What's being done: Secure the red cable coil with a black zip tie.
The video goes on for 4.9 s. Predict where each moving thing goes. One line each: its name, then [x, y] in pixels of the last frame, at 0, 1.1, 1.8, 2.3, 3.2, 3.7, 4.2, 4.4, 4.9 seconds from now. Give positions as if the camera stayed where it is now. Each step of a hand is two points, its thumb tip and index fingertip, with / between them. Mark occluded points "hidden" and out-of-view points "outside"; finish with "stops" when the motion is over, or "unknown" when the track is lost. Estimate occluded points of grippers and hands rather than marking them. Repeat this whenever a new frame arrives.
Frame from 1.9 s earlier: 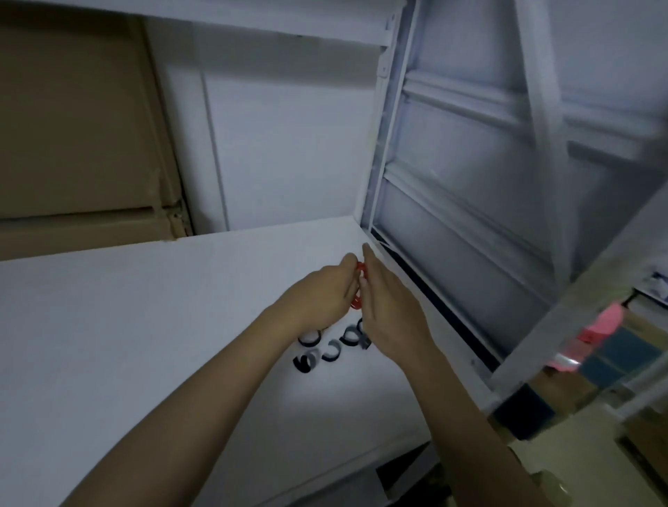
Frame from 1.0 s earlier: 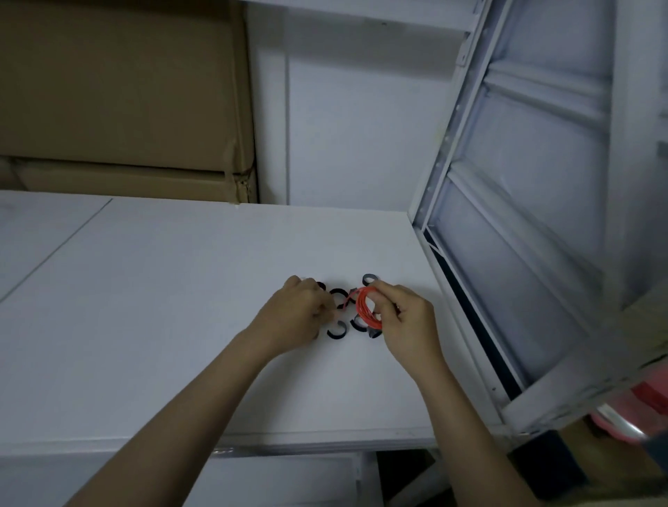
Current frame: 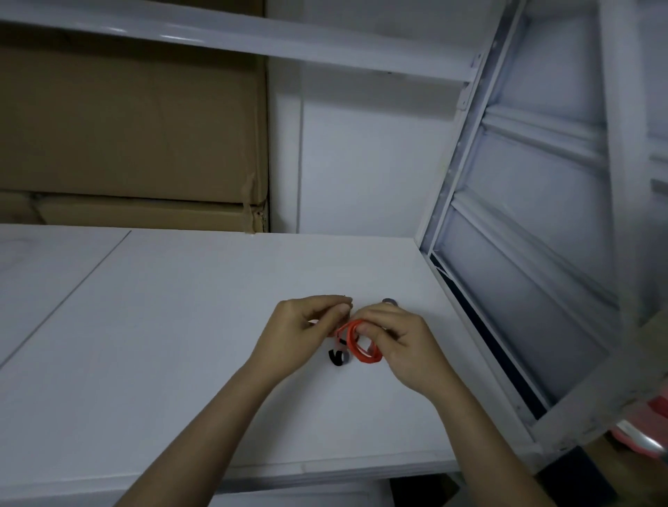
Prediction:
red cable coil: [362, 341] [305, 363] [233, 429] [293, 387] [315, 315] [306, 311] [338, 279] [351, 253] [402, 272]
black strap tie: hidden [286, 330] [220, 390] [285, 352] [312, 300] [308, 285] [326, 260] [337, 242] [399, 265]
left hand: [341, 307]/[351, 301] [286, 332]/[293, 321] [227, 396]/[229, 363] [279, 351]/[283, 324] [317, 283]/[313, 241] [304, 287]/[317, 252] [329, 264]/[329, 271] [339, 245]/[336, 256] [364, 242]/[359, 239]
right hand: [360, 323]/[343, 325] [306, 338]/[288, 344] [255, 389]/[249, 355] [295, 354]/[289, 338] [320, 288]/[312, 283] [317, 286]/[306, 282] [334, 258]/[328, 256] [354, 244]/[345, 234] [406, 270]/[406, 269]

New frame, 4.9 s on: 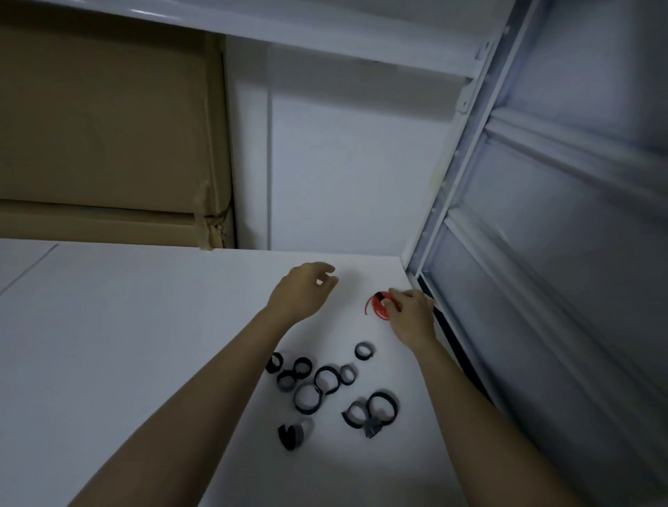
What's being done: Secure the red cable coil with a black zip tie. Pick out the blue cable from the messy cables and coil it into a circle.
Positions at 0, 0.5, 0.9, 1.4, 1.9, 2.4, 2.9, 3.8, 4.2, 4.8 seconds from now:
red cable coil: [382, 306] [382, 292] [386, 273] [387, 276] hidden hidden hidden hidden hidden hidden
black strap tie: [380, 297] [379, 282] [384, 264] [381, 268] hidden hidden hidden hidden hidden hidden
left hand: [336, 275]/[332, 267] [315, 278]/[319, 277] [295, 281]/[300, 268] [131, 286]/[122, 270] outside unknown
right hand: [387, 302]/[388, 299] [381, 294]/[389, 281] [383, 272]/[397, 262] [304, 271]/[300, 249] outside outside outside outside outside outside

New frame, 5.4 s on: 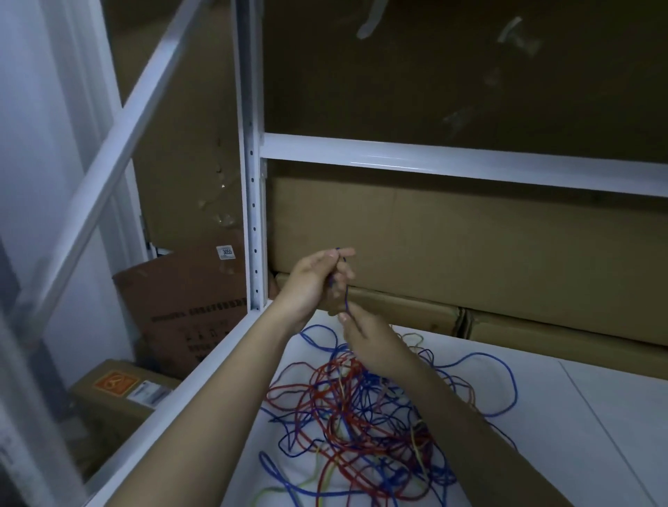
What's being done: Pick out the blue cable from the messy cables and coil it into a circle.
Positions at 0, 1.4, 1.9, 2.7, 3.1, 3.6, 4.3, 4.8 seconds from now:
blue cable: [345, 287] [286, 308] [311, 308] [295, 303] [322, 322] [249, 323] [321, 325] [378, 308]
left hand: [336, 251]/[355, 255] [286, 291]/[299, 288] [293, 305]/[290, 329] [293, 284]/[305, 278] [316, 320]/[327, 343] [248, 309]/[268, 298] [312, 323]/[318, 345] [362, 302]/[359, 331]
right hand: [337, 312]/[329, 321] [279, 339]/[271, 349] [317, 293]/[318, 299] [301, 333]/[301, 356] [330, 317]/[327, 323] [259, 349]/[249, 362] [335, 321]/[329, 333] [370, 365]/[374, 385]

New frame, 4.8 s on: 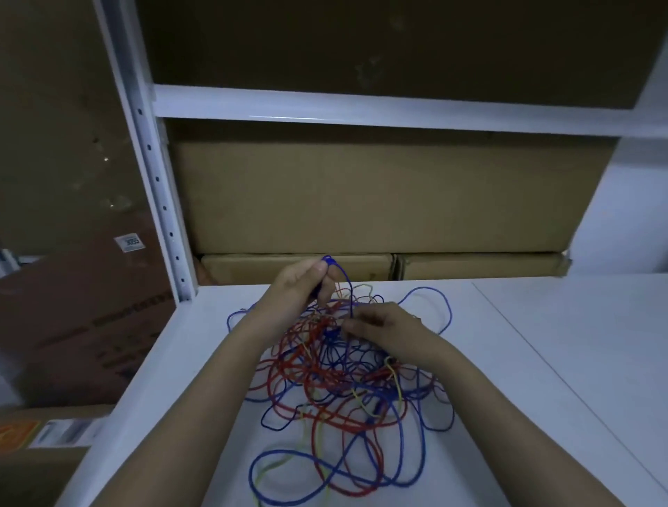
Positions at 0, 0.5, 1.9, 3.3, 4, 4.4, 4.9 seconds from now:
blue cable: [332, 266] [345, 211] [403, 344] [347, 381] [305, 323] [331, 342] [333, 310]
left hand: [324, 261]/[329, 289] [325, 213]/[346, 234] [395, 337]/[420, 357] [340, 369]/[374, 391] [302, 312]/[322, 301] [325, 344]/[330, 363] [332, 287]/[358, 316]
right hand: [342, 320]/[348, 337] [378, 215]/[379, 222] [428, 358]/[412, 358] [363, 350]/[358, 351] [320, 374]/[318, 384] [347, 344]/[341, 344] [351, 315]/[344, 337]

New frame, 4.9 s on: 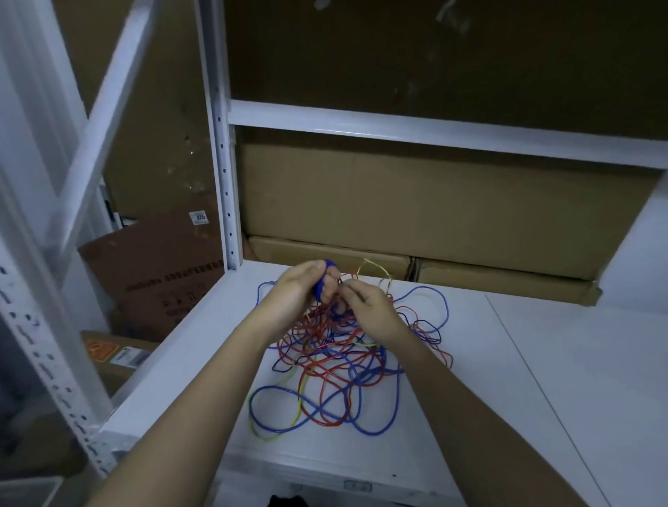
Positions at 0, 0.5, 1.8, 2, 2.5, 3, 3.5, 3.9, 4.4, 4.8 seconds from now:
blue cable: [323, 278] [312, 251] [315, 227] [310, 239] [271, 297] [287, 361] [297, 311] [306, 260] [295, 250] [316, 264]
left hand: [321, 259]/[335, 281] [320, 265]/[318, 272] [310, 197]/[324, 220] [301, 209]/[317, 229] [259, 279]/[285, 278] [287, 336]/[316, 360] [298, 289]/[311, 313] [299, 248]/[315, 249] [301, 254]/[308, 260] [326, 261]/[323, 279]
right hand: [340, 287]/[332, 302] [357, 325]/[336, 313] [417, 186]/[398, 194] [404, 208]/[387, 217] [324, 374]/[325, 374] [304, 370]/[292, 372] [321, 277]/[318, 275] [315, 270]/[311, 272] [310, 270]/[308, 276] [329, 254]/[322, 253]

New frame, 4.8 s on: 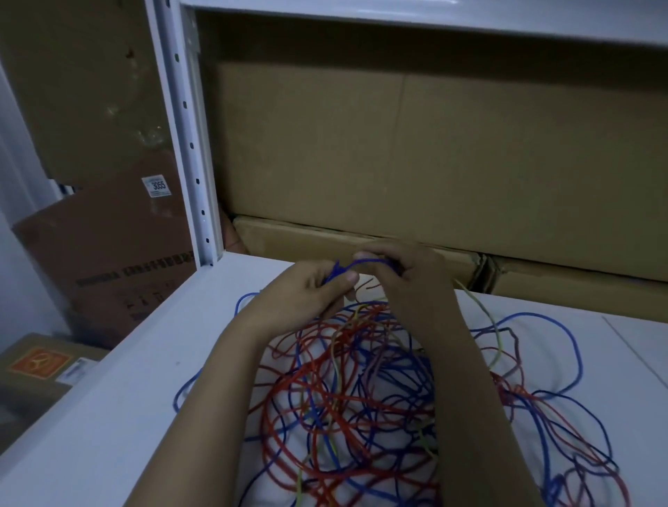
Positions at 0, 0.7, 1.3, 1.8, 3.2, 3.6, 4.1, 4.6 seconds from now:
blue cable: [338, 272] [324, 248] [328, 250] [342, 263] [452, 476] hidden hidden hidden
left hand: [359, 267]/[351, 300] [311, 208]/[337, 238] [351, 246]/[347, 288] [339, 217]/[347, 267] unknown
right hand: [363, 252]/[351, 250] [343, 271]/[334, 290] [364, 248]/[347, 260] [358, 244]/[333, 252] [490, 345]/[398, 430] unknown

